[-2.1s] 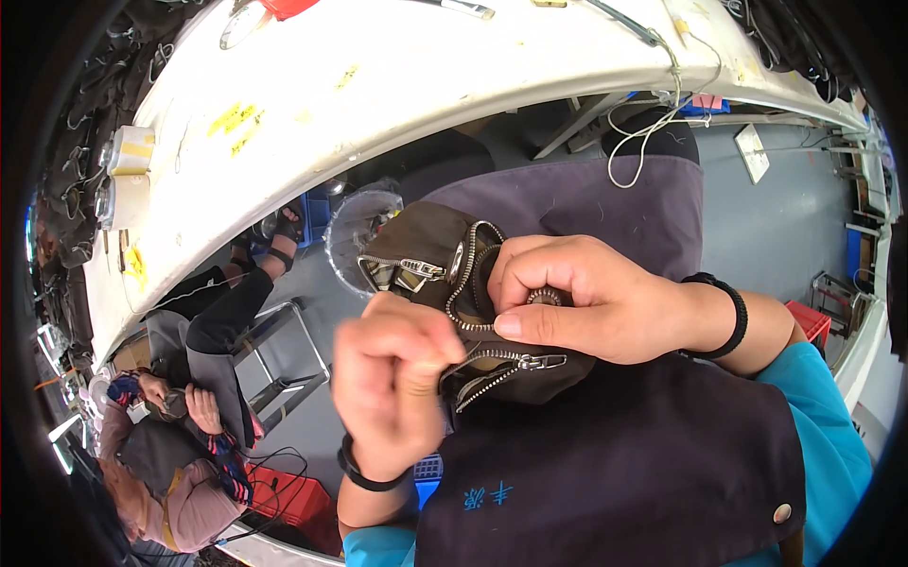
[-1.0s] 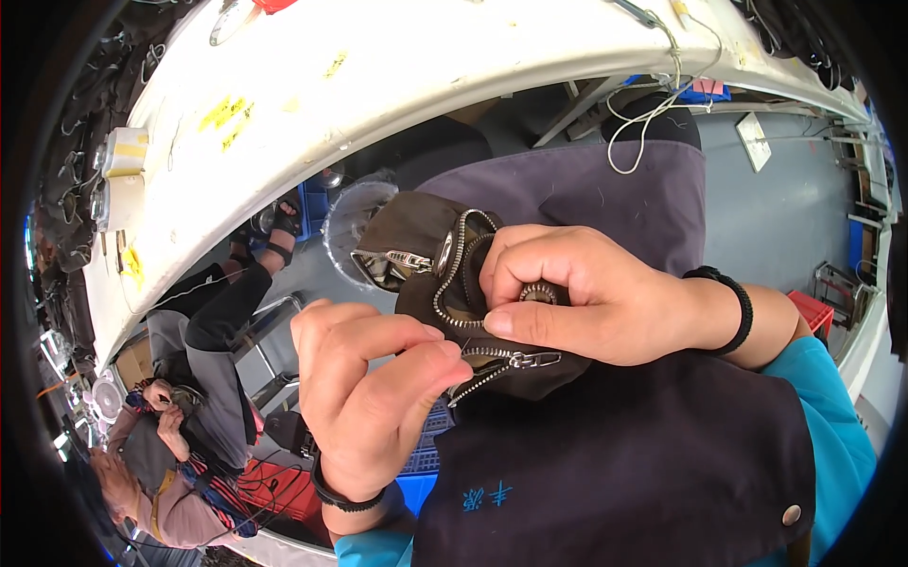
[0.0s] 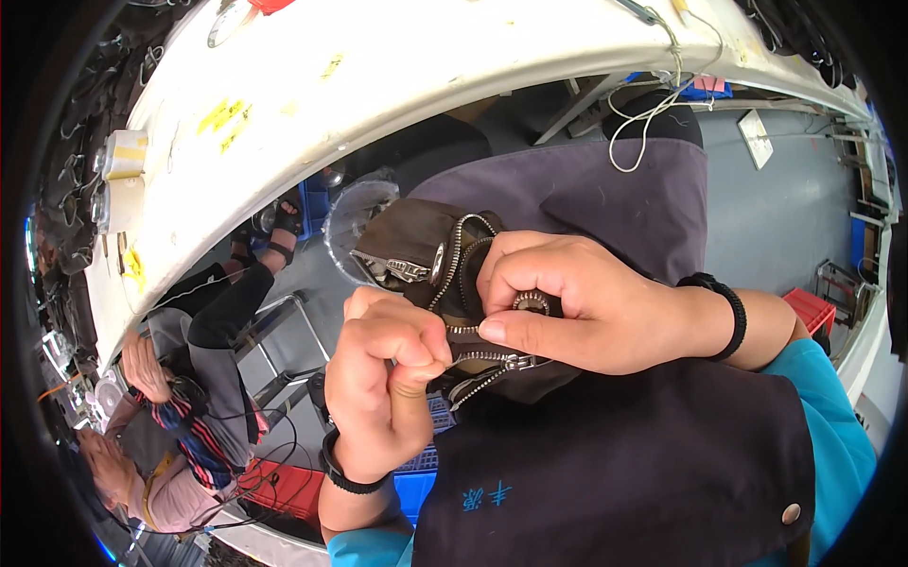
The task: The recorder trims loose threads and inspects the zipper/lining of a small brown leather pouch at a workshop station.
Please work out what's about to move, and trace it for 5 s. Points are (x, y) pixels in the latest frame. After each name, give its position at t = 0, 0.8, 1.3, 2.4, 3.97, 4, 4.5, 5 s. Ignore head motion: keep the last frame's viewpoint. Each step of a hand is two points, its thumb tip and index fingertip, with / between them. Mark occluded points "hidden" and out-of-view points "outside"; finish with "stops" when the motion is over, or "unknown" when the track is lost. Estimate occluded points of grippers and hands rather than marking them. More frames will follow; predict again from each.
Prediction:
brown zippered pouch with plaid lining: (465, 298) (448, 294) (442, 287) (474, 292) (447, 261) (450, 261) (442, 254) (415, 285)
left hand: (442, 342)/(426, 352) (329, 261)/(321, 264) (337, 277)/(325, 269) (540, 361)/(502, 342) (555, 384)/(565, 364) (547, 391)/(556, 374) (531, 350)/(520, 320) (537, 354)/(534, 327)
right hand: (492, 336)/(507, 320) (506, 307)/(520, 306) (499, 298)/(516, 297) (519, 309)/(528, 307) (545, 321)/(564, 320) (546, 334)/(563, 326) (561, 338)/(561, 324) (588, 305)/(583, 303)

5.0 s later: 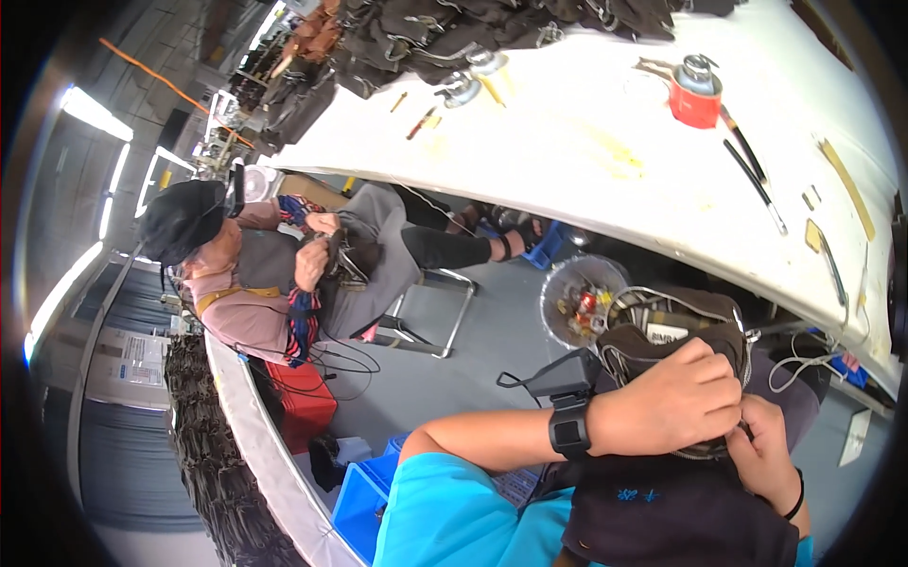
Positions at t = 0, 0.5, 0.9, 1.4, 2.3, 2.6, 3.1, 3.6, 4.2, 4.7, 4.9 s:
brown zippered pouch with plaid lining: (674, 354) (661, 350) (649, 345) (650, 350) (674, 348) (672, 345) (674, 352) (680, 348) (670, 361) (677, 359) (687, 359)
left hand: (714, 427)/(728, 409) (705, 397)/(701, 392) (695, 390)/(689, 384) (698, 399)/(693, 389) (719, 410)/(725, 398) (720, 405)/(720, 393) (715, 407)/(713, 404) (672, 380)/(668, 375) (496, 170)/(487, 176) (581, 302)/(569, 276) (671, 461)/(699, 401)
right hand: (730, 431)/(731, 427) (716, 418)/(710, 408) (703, 416)/(696, 402) (705, 420)/(699, 408) (720, 423)/(723, 421) (718, 419)/(722, 415) (715, 427)/(719, 418) (705, 409)/(710, 404) (705, 418)/(715, 417) (706, 415)/(715, 416) (703, 416)/(707, 420)

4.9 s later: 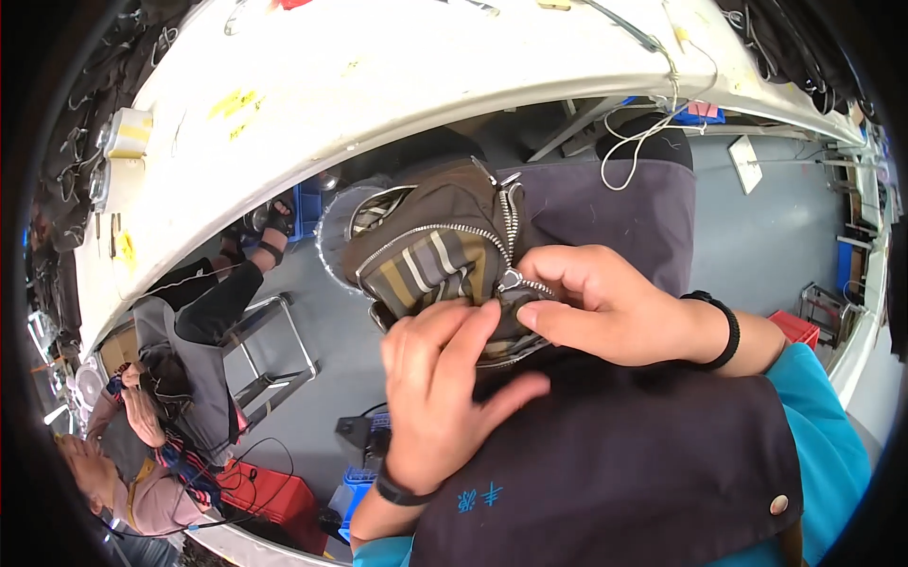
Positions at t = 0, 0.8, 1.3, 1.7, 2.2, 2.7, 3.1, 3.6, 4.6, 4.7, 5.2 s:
brown zippered pouch with plaid lining: (443, 262) (530, 303) (540, 321) (534, 323) (568, 240) (565, 233) (491, 304) (432, 330) (416, 246) (417, 240) (406, 238)
left hand: (531, 380)/(492, 308) (447, 315)/(496, 269) (424, 370)/(499, 287) (505, 349)/(533, 324) (408, 322)/(389, 318) (461, 289)/(445, 273) (371, 282)/(387, 253) (387, 299)/(396, 257) (347, 270)/(343, 256) (347, 265)/(328, 244) (368, 318)/(321, 301)
right hand: (521, 316)/(534, 312) (590, 282)/(541, 259) (580, 380)/(572, 322) (578, 398)/(568, 328) (749, 165)/(694, 143) (746, 133)/(686, 108) (600, 143)/(579, 154) (505, 292)/(465, 167) (483, 204)/(470, 148) (497, 239)/(475, 175) (505, 237)/(496, 171)

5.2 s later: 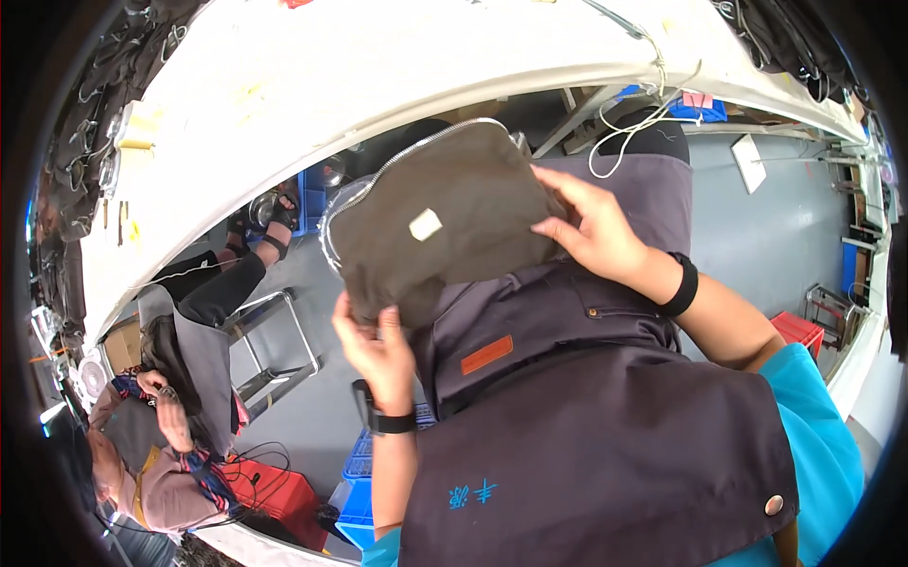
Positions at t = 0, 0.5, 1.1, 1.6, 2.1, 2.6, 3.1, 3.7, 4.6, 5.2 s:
brown zippered pouch with plaid lining: (437, 224) (444, 235) (457, 252) (445, 237) hidden hidden hidden hidden hidden hidden
left hand: (393, 305)/(345, 287) (407, 309)/(341, 268) (430, 342)/(427, 279) (422, 301)/(415, 262) (430, 268)/(427, 251) (474, 267)/(476, 255) (481, 239)/(482, 230) (484, 241)/(485, 232) (466, 233)/(463, 224) (480, 157)/(484, 134)
right hand: (535, 226)/(531, 162) (538, 244)/(509, 182) (525, 277)/(488, 247) (445, 276)/(425, 256) unknown

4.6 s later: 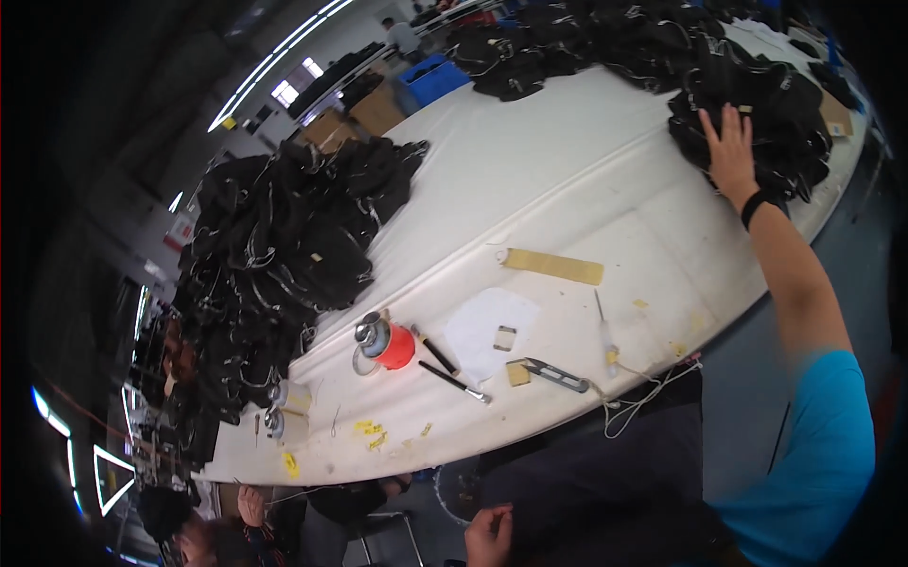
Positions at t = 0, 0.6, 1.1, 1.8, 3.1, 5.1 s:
brown zippered pouch with plaid lining: (324, 264) (324, 264) (324, 264) (324, 264) (326, 510) outside
left hand: (505, 515)/(506, 509) (471, 508)/(473, 498) outside (319, 318)/(326, 314) (280, 544)/(261, 496) outside
right hand: (723, 150)/(706, 108) (743, 155)/(721, 104) (708, 263)/(708, 236) (713, 261)/(711, 240) (647, 357)/(632, 342) outside

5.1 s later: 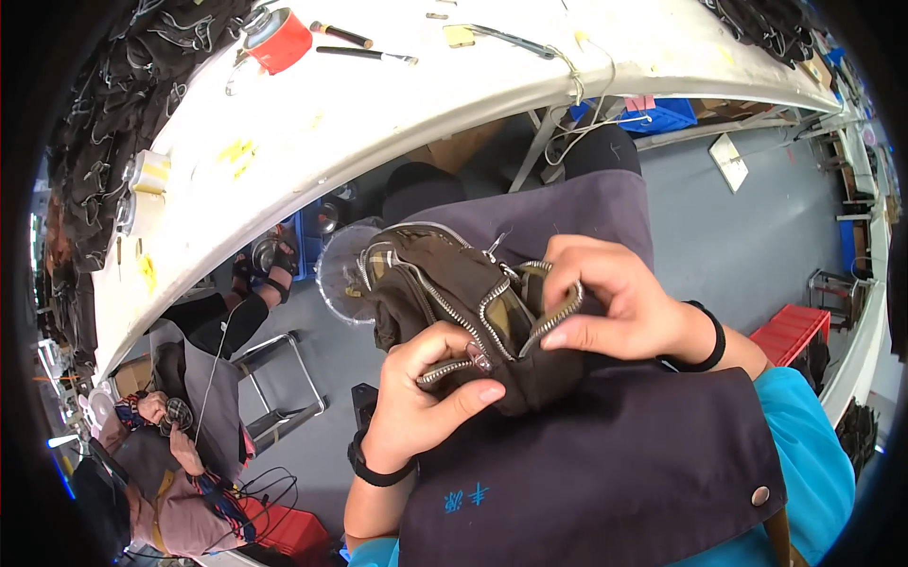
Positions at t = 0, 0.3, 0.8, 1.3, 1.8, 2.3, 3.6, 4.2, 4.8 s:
brown zippered pouch with plaid lining: (475, 319) (468, 326) (493, 340) (509, 345) (506, 333) (517, 328) (516, 327) (465, 318) (442, 305)
left hand: (500, 395)/(481, 357) (511, 435)/(435, 334) (523, 409)/(459, 413) (502, 367)/(510, 304) (522, 362)/(508, 324) (519, 359)/(523, 346) (517, 350)/(508, 348) (340, 271)/(352, 271) (191, 253)/(197, 255)
right hand: (549, 346)/(560, 317) (541, 394)/(558, 376) (583, 388)/(617, 347) (567, 338)/(611, 321) (546, 322)/(530, 295) (541, 330)/(533, 336) (530, 327)/(525, 327) (540, 302)/(535, 305) (527, 289)/(526, 290)

